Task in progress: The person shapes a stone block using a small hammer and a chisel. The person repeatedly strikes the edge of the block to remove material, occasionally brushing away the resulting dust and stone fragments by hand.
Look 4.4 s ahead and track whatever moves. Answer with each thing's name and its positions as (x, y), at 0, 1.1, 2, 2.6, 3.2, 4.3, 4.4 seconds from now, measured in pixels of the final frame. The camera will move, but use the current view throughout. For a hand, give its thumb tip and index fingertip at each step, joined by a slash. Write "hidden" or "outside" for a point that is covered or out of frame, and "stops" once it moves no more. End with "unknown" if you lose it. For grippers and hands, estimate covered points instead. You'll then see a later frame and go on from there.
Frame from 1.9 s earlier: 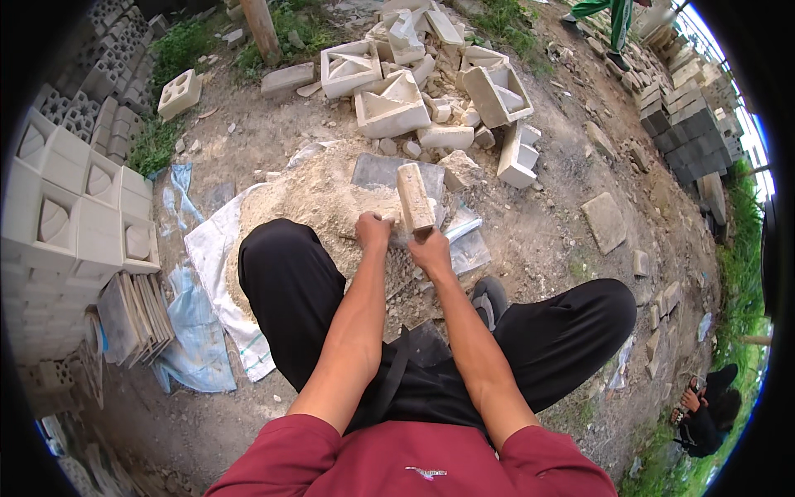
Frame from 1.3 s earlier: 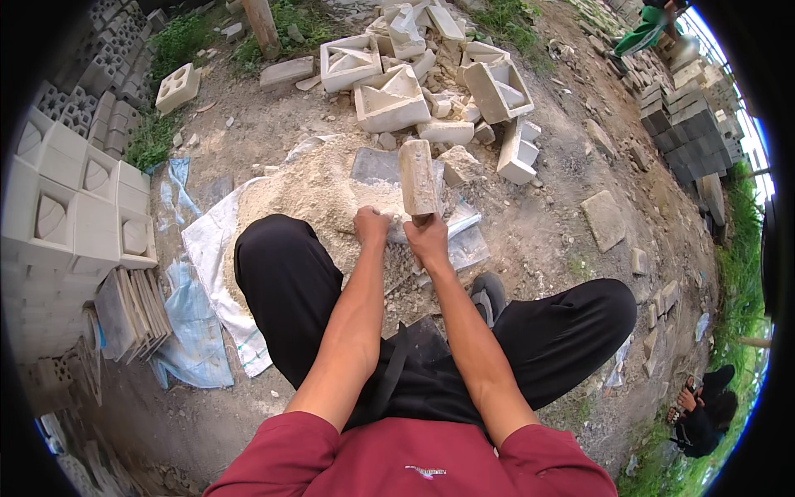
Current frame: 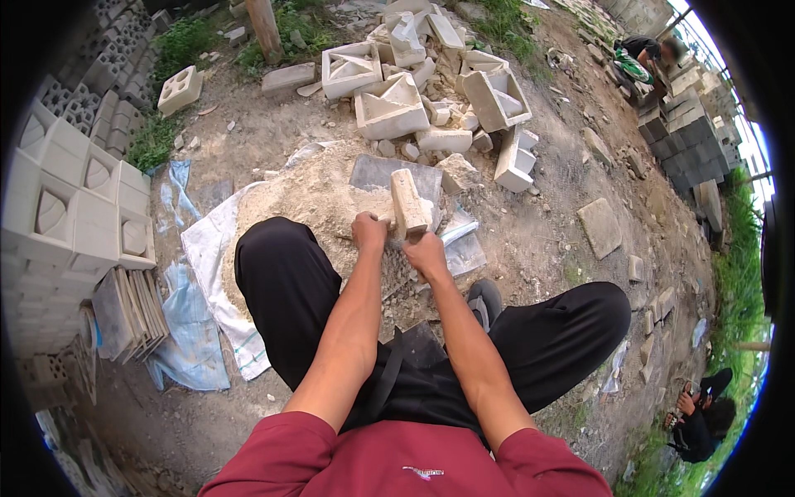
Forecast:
wooden block mallet: (407, 205) (405, 187) (377, 209) (385, 205) (426, 215) (411, 206) (413, 207)
small stone fragment: (379, 220) (356, 214) (334, 212) (342, 202) (378, 207) (378, 214) (379, 214)
left hand: (387, 223)/(377, 225) (368, 217)/(350, 214) (349, 211)/(332, 210) (355, 201)/(337, 201) (384, 218)/(375, 198) (392, 216)/(380, 214) (391, 216)/(380, 214)
right hand: (405, 244)/(417, 238) (392, 231)/(407, 226) (384, 245)/(399, 237) (381, 248)/(397, 242) (412, 252)/(426, 251) (404, 245)/(416, 239) (405, 245)/(416, 240)

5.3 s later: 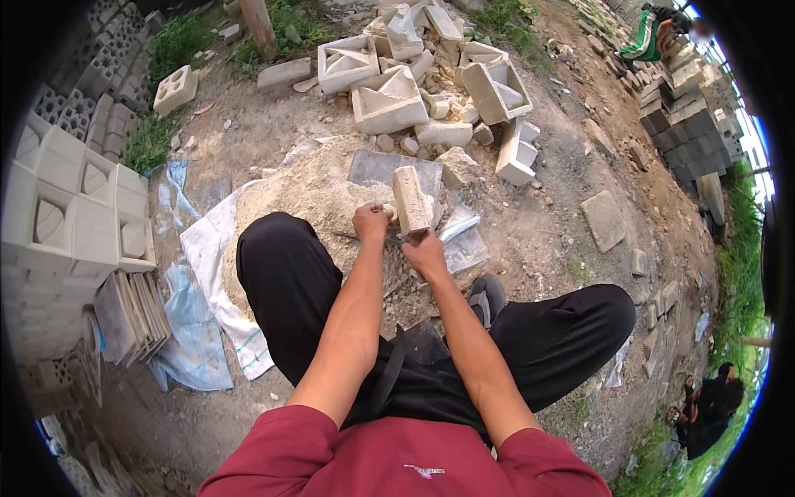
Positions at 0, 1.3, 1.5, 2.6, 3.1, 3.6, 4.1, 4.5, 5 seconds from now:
wooden block mallet: (410, 203) (435, 204) (410, 199) (400, 190) (398, 196) (431, 194) (424, 197) (430, 204) (424, 198)
small stone fragment: (380, 210) (378, 211) (377, 210) (361, 210) (358, 206) (345, 205) (345, 202) (381, 206) (396, 214)
left hand: (390, 212)/(384, 212) (388, 215)/(377, 213) (390, 214)/(379, 210) (372, 217)/(355, 204) (369, 211)/(351, 202) (357, 208)/(339, 199) (356, 205)/(338, 194) (391, 213)/(374, 200) (404, 219)/(396, 214)
right hand: (408, 241)/(420, 233) (423, 240)/(440, 236) (407, 240)/(418, 236) (390, 233)/(405, 228) (391, 235)/(405, 232) (419, 232)/(432, 234) (407, 235)/(423, 234) (408, 238)/(421, 245) (414, 237)/(428, 232)

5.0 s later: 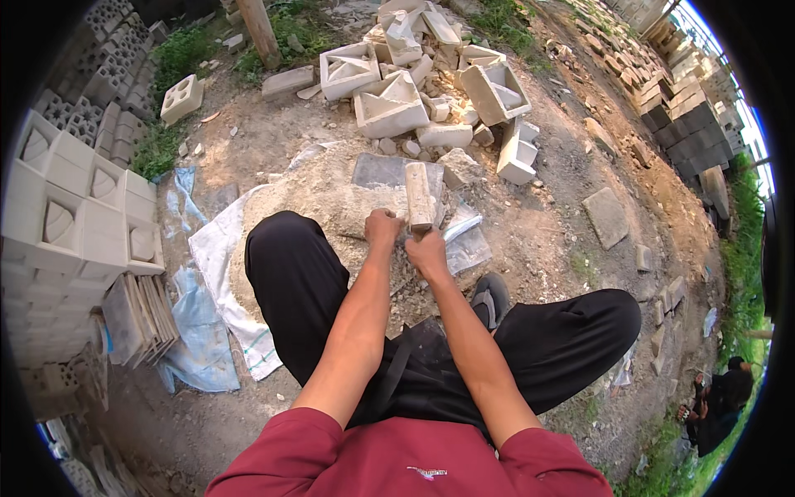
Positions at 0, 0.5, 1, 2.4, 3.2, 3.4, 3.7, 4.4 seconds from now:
wooden block mallet: (419, 199) (414, 203) (424, 206) (409, 205) (414, 181) (411, 203) (409, 191) (411, 199)
left hand: (400, 221)/(393, 217) (388, 224)/(385, 222) (391, 222)/(386, 222) (388, 221)/(384, 221) (384, 220)/(377, 216) (388, 219)/(382, 215) stops
right hand: (411, 237)/(424, 232) (407, 241)/(417, 237) (415, 239)/(429, 234) (404, 243)/(417, 236) (403, 223)/(416, 217) (409, 240)/(420, 234) (402, 228)/(416, 221) (408, 243)/(418, 235)

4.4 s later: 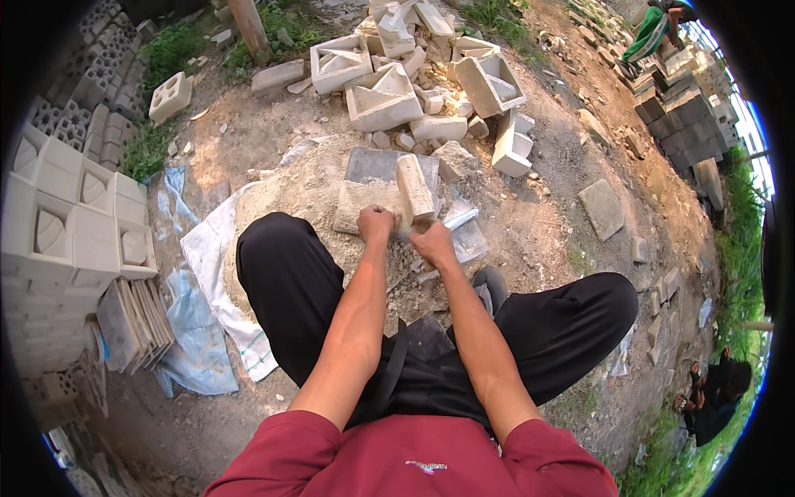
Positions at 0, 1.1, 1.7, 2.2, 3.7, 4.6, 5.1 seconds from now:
wooden block mallet: (415, 191) (422, 172) (416, 190) (412, 199) (405, 193) (405, 201) (405, 199)
right hand: (411, 237)/(421, 228) (410, 216)/(420, 209) (409, 225)/(421, 216) (407, 237)/(419, 228) stops

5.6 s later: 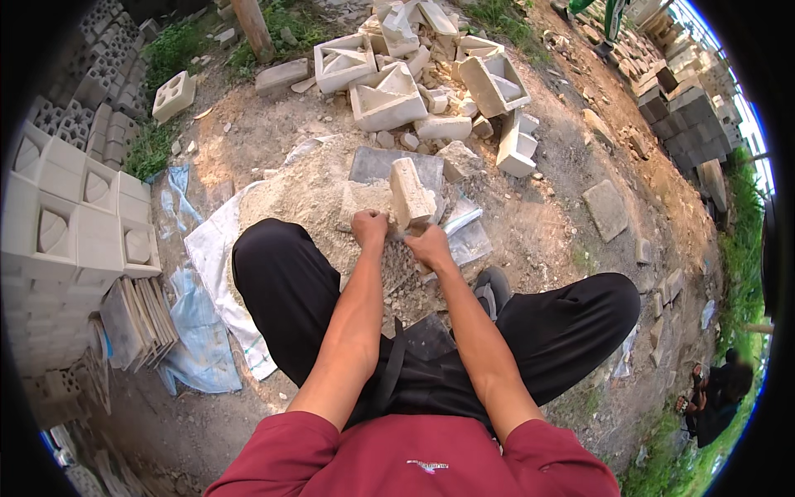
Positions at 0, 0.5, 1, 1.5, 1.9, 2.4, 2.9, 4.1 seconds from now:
wooden block mallet: (410, 195) (410, 193) (408, 189) (409, 183) (402, 190) (402, 184) (402, 179) (403, 187)
small stone fragment: (374, 215) (374, 217) (374, 217) (373, 216) (373, 215) (374, 213) (347, 205) (316, 197)
left hand: (386, 212)/(378, 218) (386, 214)/(379, 218) (384, 215)/(379, 218) (383, 214)/(376, 218) (383, 214)/(377, 219) (382, 211)/(376, 215) (355, 197)/(349, 204) (320, 184)/(321, 192)
right hand: (406, 236)/(416, 227) (410, 234)/(417, 226) (407, 232)/(417, 224) (403, 228)/(416, 220) (403, 235)/(415, 228) (401, 226)/(413, 220) (395, 227)/(408, 223) (394, 225)/(407, 226)

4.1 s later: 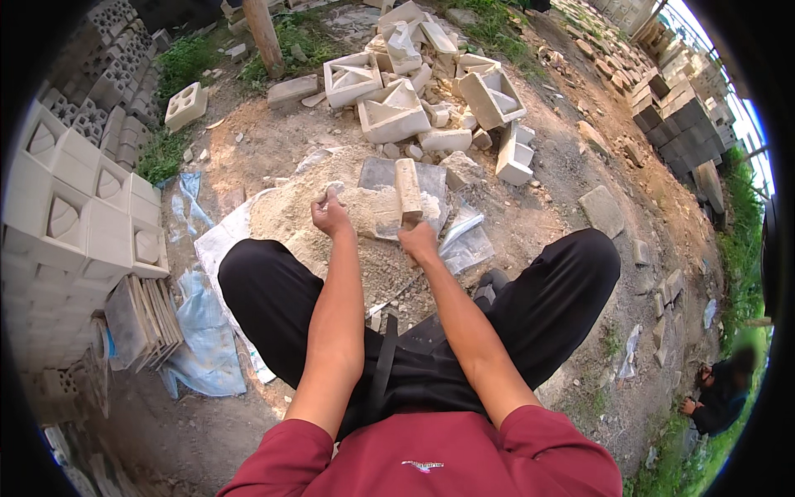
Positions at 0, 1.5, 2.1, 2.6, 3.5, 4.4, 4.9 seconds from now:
wooden block mallet: (409, 193) (414, 200) (419, 187) (416, 188) (408, 189) (422, 190) (392, 203)
small stone fragment: (325, 201) (381, 218) (383, 217) (388, 217) (377, 225) (374, 216) (360, 215)
left hand: (330, 188)/(330, 197) (390, 216)/(386, 221) (392, 217)/(387, 221) (396, 216)/(389, 219) (383, 221)/(383, 230) (384, 212)/(381, 217) (370, 207)/(368, 212)
right hand: (400, 229)/(412, 231) (410, 237)/(420, 234) (413, 230)/(424, 223) (415, 232)/(426, 227) (407, 229)/(416, 224) (419, 227)/(429, 233) (397, 241)/(410, 239)

